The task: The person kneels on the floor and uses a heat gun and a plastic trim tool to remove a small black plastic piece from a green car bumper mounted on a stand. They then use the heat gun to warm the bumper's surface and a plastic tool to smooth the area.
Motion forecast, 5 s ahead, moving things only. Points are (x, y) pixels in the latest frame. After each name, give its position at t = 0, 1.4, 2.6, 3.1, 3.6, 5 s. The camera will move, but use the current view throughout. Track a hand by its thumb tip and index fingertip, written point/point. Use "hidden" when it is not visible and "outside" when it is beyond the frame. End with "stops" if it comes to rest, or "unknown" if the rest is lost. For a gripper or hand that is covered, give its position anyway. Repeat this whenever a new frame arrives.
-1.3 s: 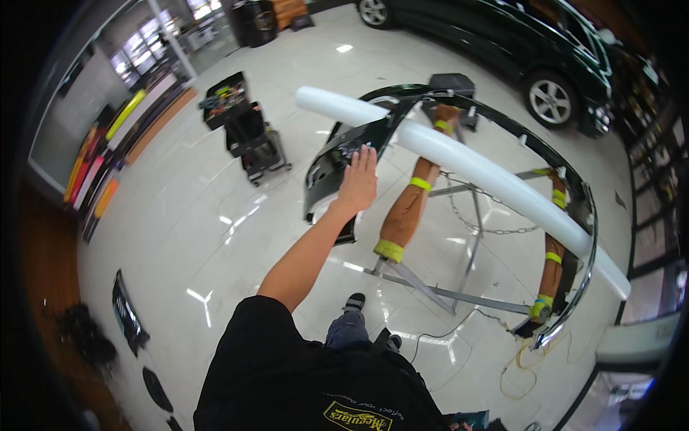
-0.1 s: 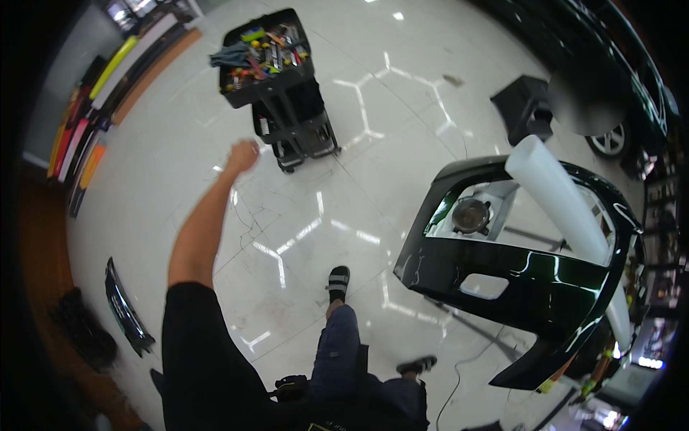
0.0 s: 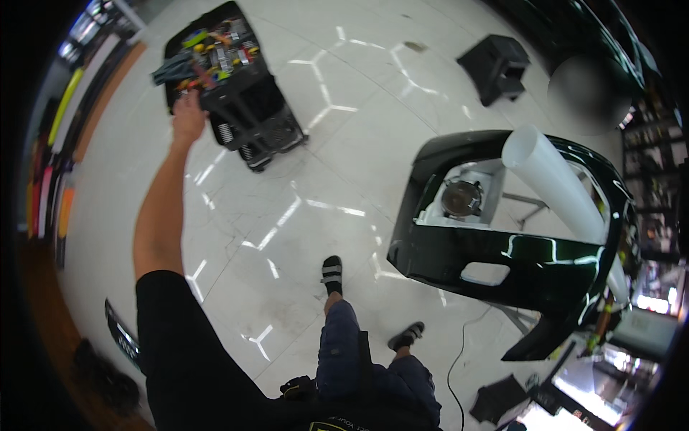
teal Makita heat gun: hidden (538, 419) (518, 382) (490, 374) (491, 390) (412, 416)
black plastic step stool: (497, 399) (497, 399) (503, 396) (489, 394) (453, 395) (409, 384)
left hand: (204, 110)/(195, 89) (505, 417)/(522, 409) (522, 411)/(522, 400) (481, 393)/(484, 378) (471, 392)/(483, 381) (318, 341)/(317, 322)
right hand: (503, 421)/(495, 426) (520, 406)/(520, 401) (494, 413)/(489, 408) (481, 412)/(477, 407) (438, 413)/(431, 408) (343, 411)/(338, 410)

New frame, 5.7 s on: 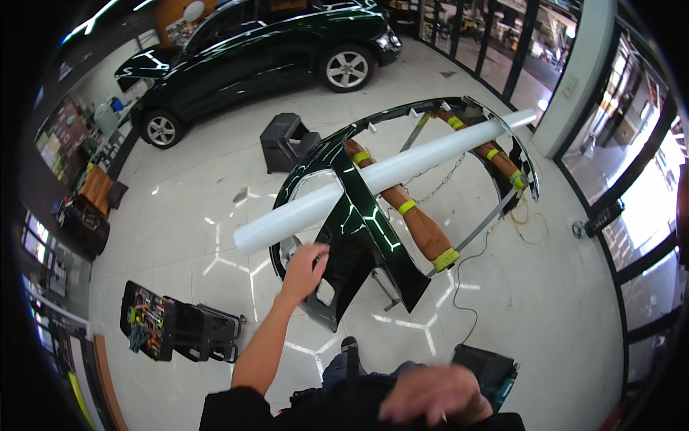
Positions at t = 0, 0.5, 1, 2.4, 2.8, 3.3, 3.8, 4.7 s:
slim black trim knife: hidden hidden (518, 217) (408, 187) (376, 157) (387, 153) (446, 188) (448, 208)
left hand: (327, 258)/(328, 250) (340, 142)/(336, 134) (333, 153)/(334, 132) (344, 139)/(345, 134) (339, 141)/(340, 134) (342, 139)/(340, 134) (360, 222)/(363, 210) (387, 264)/(399, 268)
right hand: (432, 399)/(404, 399) (489, 320)/(490, 308) (513, 238)/(510, 225) (414, 195)/(406, 196) (381, 166)/(375, 172) (391, 164)/(382, 164) (450, 190)/(437, 199) (451, 217)/(440, 217)

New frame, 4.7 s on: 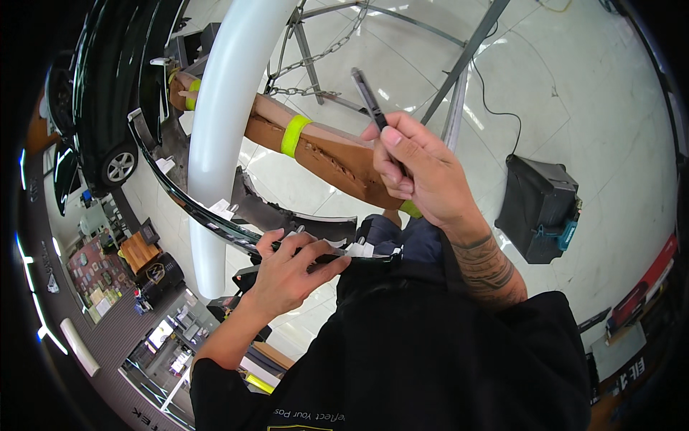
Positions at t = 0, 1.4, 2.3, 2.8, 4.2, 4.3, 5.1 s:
slim black trim knife: (372, 106) (388, 228) (386, 255) (388, 255) (384, 253) (385, 253) (393, 240)
left hand: (324, 267)/(343, 261) (328, 264)/(345, 252) (328, 266)/(324, 251) unknown
right hand: (389, 131)/(364, 139) (402, 241)/(400, 231) (390, 264)/(389, 255) (392, 264)/(390, 255) (400, 259)/(402, 253) (401, 257)/(401, 251) (412, 245)/(415, 240)

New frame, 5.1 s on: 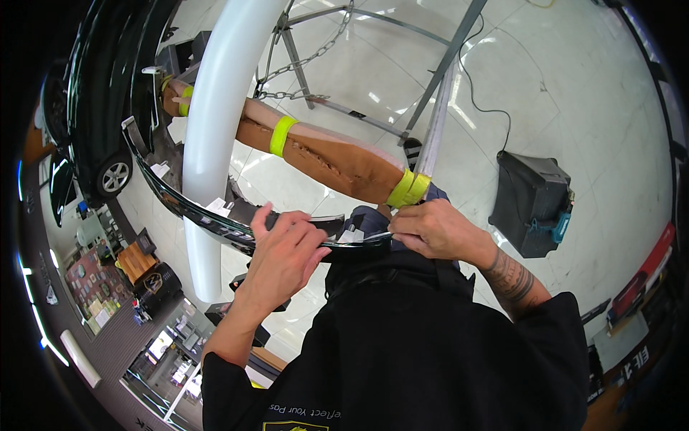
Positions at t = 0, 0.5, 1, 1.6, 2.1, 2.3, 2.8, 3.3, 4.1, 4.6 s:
slim black trim knife: (381, 235) (379, 236) (376, 232) (440, 205) (470, 211) (483, 222) (462, 285) (361, 347) hidden hidden
left hand: (325, 254)/(323, 242) (341, 243)/(332, 237) (302, 207)/(310, 195) (327, 256)/(353, 241) (370, 249)/(380, 232) (357, 245)/(365, 233) (308, 276)/(299, 262) (333, 323)/(353, 327) (513, 383)/(521, 376) (326, 350)/(328, 354)
right hand: (401, 239)/(403, 234) (399, 239)/(403, 235) (398, 237)/(399, 230) (452, 213)/(444, 204) (473, 219)/(473, 227) (490, 229)/(480, 242) (461, 303)/(453, 291) (379, 376)/(371, 349) (506, 396)/(502, 385) (537, 230)/(532, 233)

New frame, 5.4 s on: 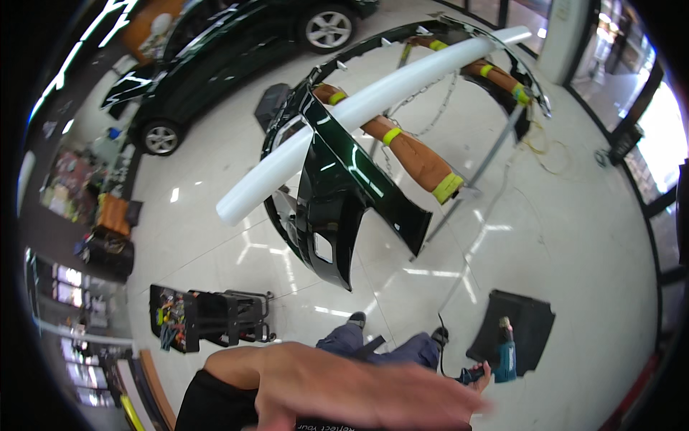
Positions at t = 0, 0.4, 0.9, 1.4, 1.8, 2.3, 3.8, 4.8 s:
teal Makita heat gun: (504, 359) (458, 408) outside outside outside outside (373, 323) (397, 294)
right hand: (487, 364)/(485, 366) (444, 407)/(443, 407) outside outside outside outside (351, 349)/(368, 335) (385, 335)/(383, 311)

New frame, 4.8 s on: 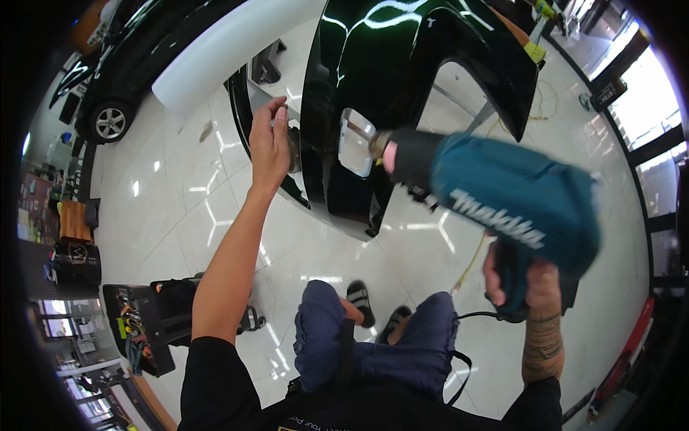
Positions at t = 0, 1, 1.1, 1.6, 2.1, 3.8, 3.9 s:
teal Makita heat gun: (506, 199) (483, 195) (491, 189) (477, 194) (452, 242) stops
left hand: (281, 110)/(284, 101) (258, 117)/(252, 100) (261, 115)/(256, 97) (285, 102)/(281, 84) (261, 129)/(255, 103) (335, 131)/(280, 91) (337, 134)/(283, 94)
right hand: (536, 267)/(490, 233) (511, 239)/(460, 210) (515, 235)/(462, 205) (502, 251)/(454, 226) (451, 263)/(460, 251) (393, 161)/(392, 148) (394, 161)/(393, 147)

